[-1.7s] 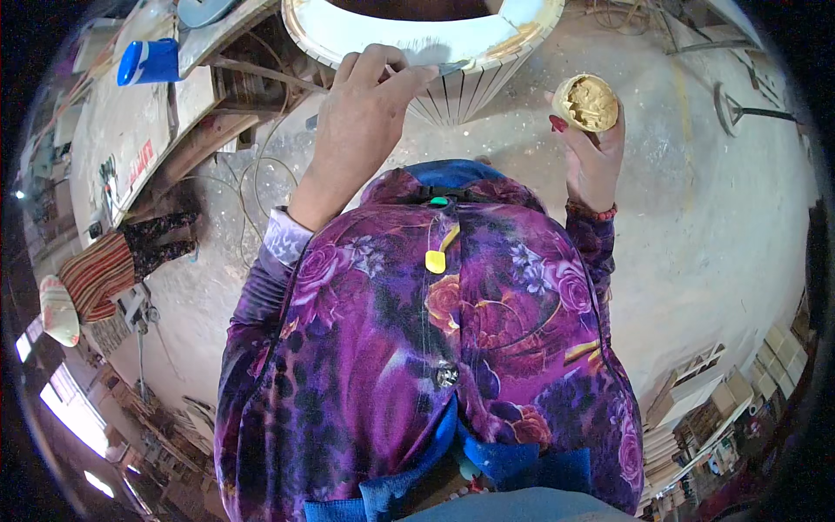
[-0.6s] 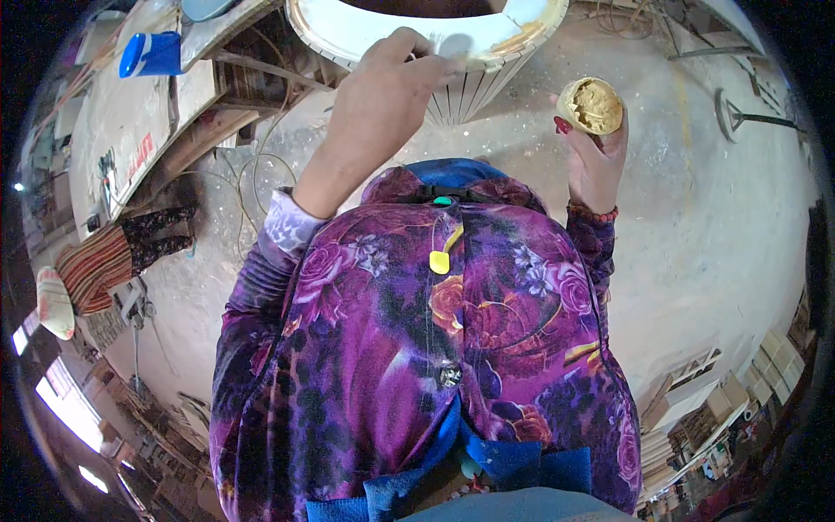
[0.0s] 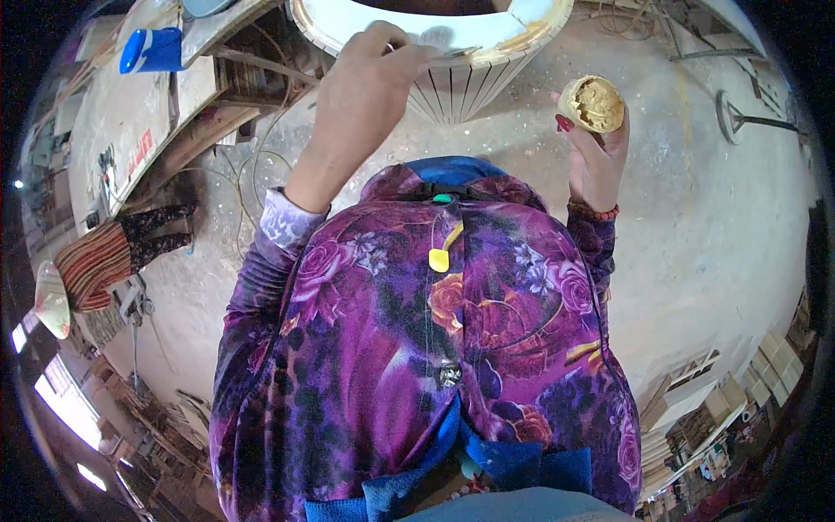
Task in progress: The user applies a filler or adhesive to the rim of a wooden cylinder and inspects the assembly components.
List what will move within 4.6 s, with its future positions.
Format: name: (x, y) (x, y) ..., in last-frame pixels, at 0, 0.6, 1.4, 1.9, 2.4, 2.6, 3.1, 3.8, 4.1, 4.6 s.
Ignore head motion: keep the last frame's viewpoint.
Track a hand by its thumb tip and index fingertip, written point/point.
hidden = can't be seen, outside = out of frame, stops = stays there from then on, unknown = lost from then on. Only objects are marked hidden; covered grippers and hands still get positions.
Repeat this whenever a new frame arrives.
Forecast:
small cup of yellow filler: (594, 104) (594, 101) (602, 92) (533, 0) outside (606, 39) (558, 115) (479, 114) stops
thin metal putty knife: (446, 54) (429, 58) (434, 56) (430, 68) (439, 71) (442, 69) (443, 50) (445, 67) (426, 53) (423, 59)
left hand: (427, 66)/(435, 57) (391, 75)/(418, 59) (408, 76)/(424, 63) (395, 79)/(414, 64) (412, 89)/(421, 76) (412, 84)/(425, 69) (427, 60)/(441, 45) (423, 75)/(432, 61) (401, 63)/(409, 48) (388, 72)/(408, 54)
right hand: (568, 122)/(592, 85) (569, 121)/(593, 83) (573, 104)/(600, 67) outside (495, 7)/outside (546, 36)/(623, 24) (530, 123)/(558, 95) (465, 136)/(474, 85) stops

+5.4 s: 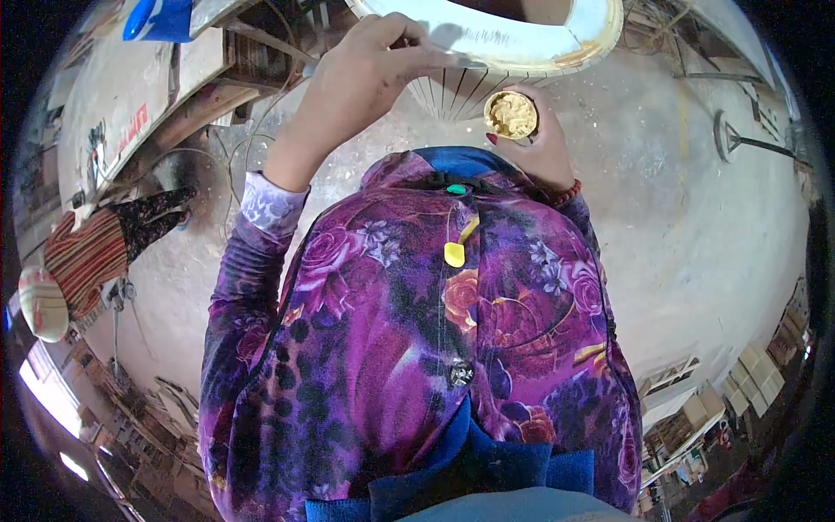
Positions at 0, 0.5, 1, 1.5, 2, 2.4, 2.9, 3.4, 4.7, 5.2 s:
small cup of yellow filler: (510, 115) (517, 116) (521, 115) (524, 115) (526, 118) (545, 123) (543, 146) (530, 161) (525, 153) (517, 146)
thin metal putty knife: (465, 63) (477, 75) (473, 62) (453, 49) (450, 64) (480, 80) (560, 64) (554, 92) (522, 79) (510, 99)
left hand: (424, 72)/(452, 59) (435, 80)/(464, 67) (433, 73)/(463, 59) (417, 58)/(440, 45) (406, 65)/(435, 53) (436, 72)/(463, 63) (513, 57)/(547, 60) (525, 96)/(547, 89) (483, 78)/(504, 67) (475, 96)/(500, 87)
right hand: (489, 136)/(505, 92) (496, 135)/(514, 92) (501, 134)/(517, 90) (501, 134)/(520, 91) (503, 136)/(522, 95) (515, 136)/(543, 99) (513, 159)/(544, 125) (506, 172)/(532, 139) (499, 166)/(525, 127) (486, 156)/(518, 122)

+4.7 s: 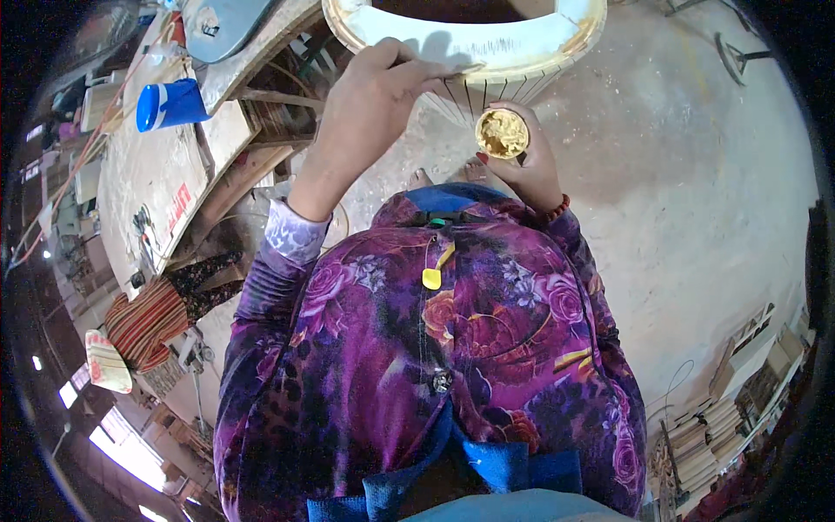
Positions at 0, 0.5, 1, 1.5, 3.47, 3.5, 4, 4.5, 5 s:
small cup of yellow filler: (502, 133) (494, 128) (521, 132) (515, 132) (530, 130) (531, 132) (536, 131) (540, 131) (543, 133)
thin metal putty knife: (457, 68) (449, 93) (469, 66) (469, 86) (453, 96) (456, 93) (463, 70) (459, 79) (449, 70)
left hand: (420, 84)/(435, 65) (417, 103)/(436, 86) (418, 81)/(454, 67) (437, 92)/(459, 75) (416, 85)/(441, 68) (417, 88)/(443, 70) (417, 78)/(446, 64) (420, 77)/(447, 62) (409, 70)/(442, 57)
right hand: (481, 154)/(494, 108) (468, 148)/(487, 105) (492, 150)/(516, 108) (484, 152)/(511, 106) (500, 150)/(528, 106) (500, 150)/(528, 106) (504, 149)/(534, 106) (510, 148)/(538, 108) (513, 150)/(540, 110)

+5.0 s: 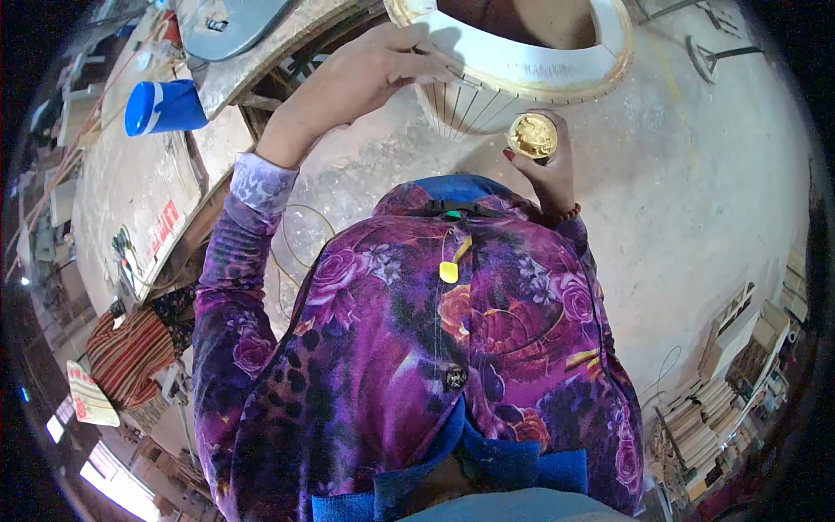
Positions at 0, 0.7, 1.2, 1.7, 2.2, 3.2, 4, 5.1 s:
small cup of yellow filler: (532, 136) (513, 138) (517, 139) (515, 137) (515, 137) (510, 135) (515, 136) (503, 140)
thin metal putty knife: (457, 78) (478, 54) (479, 54) (472, 53) (461, 64) (467, 52) (478, 50) (463, 44)
left hand: (419, 77)/(451, 66) (433, 50)/(470, 41) (426, 56)/(470, 45) (424, 49)/(469, 44) (418, 69)/(461, 53) (423, 54)/(463, 45) (430, 61)/(476, 47) (435, 68)/(465, 55)
right hand: (506, 152)/(529, 115) (488, 156)/(504, 110) (490, 160)/(508, 111) (489, 156)/(509, 111) (490, 157)/(509, 111) (486, 153)/(502, 108) (494, 153)/(507, 109) (487, 161)/(491, 119)

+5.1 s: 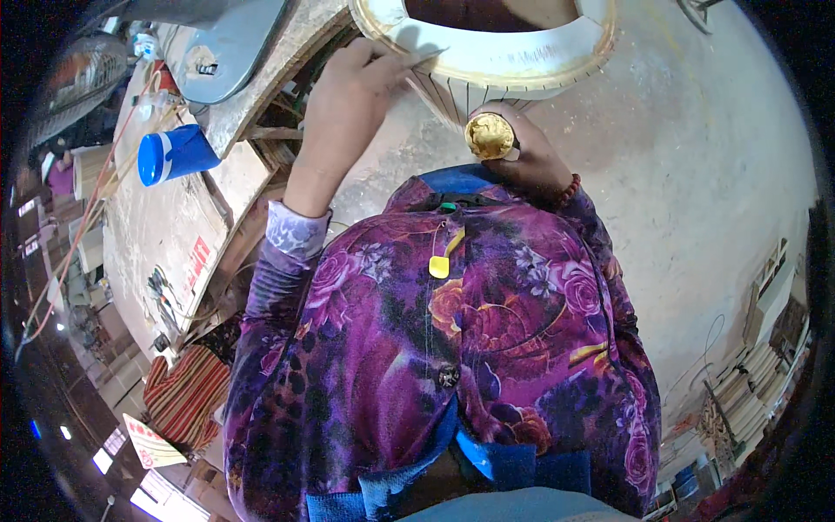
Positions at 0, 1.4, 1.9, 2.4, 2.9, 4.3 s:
thin metal putty knife: (420, 56) (434, 121) (456, 90) (472, 111) (446, 88) (428, 80)
left hand: (401, 86)/(425, 66) (412, 133)/(428, 114) (425, 112)/(450, 95) (444, 122)/(466, 101) (425, 104)/(438, 88) (399, 100)/(423, 75)
right hand: (480, 161)/(475, 119) (486, 153)/(479, 116) (485, 152)/(484, 108) stops

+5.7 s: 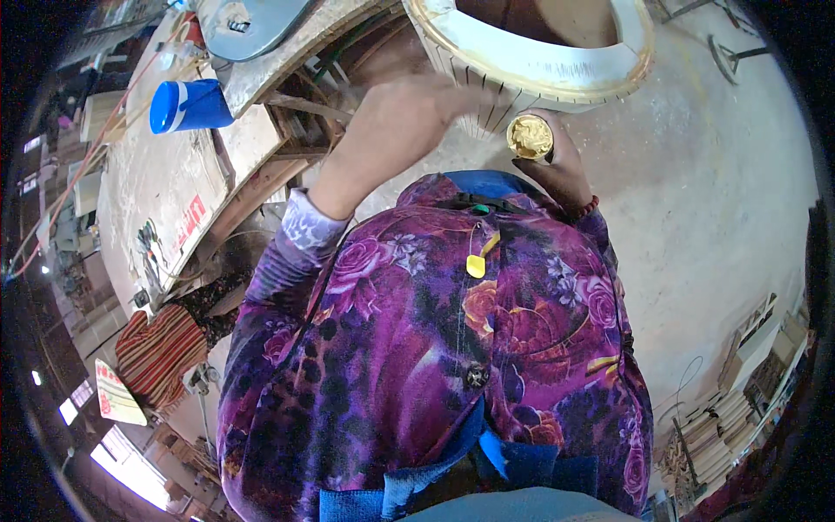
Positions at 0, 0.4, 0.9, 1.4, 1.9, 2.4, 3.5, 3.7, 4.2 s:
thin metal putty knife: (493, 100) (490, 128) (468, 99) (468, 58) (462, 83) (462, 56) (467, 80) (457, 57) (499, 92)
left hand: (450, 104)/(487, 97) (439, 122)/(470, 105) (435, 104)/(468, 88) (432, 80)/(461, 61) (435, 87)/(449, 67) (446, 74)/(452, 54) (430, 97)/(448, 73) (432, 87)/(449, 65) (462, 103)/(487, 84)

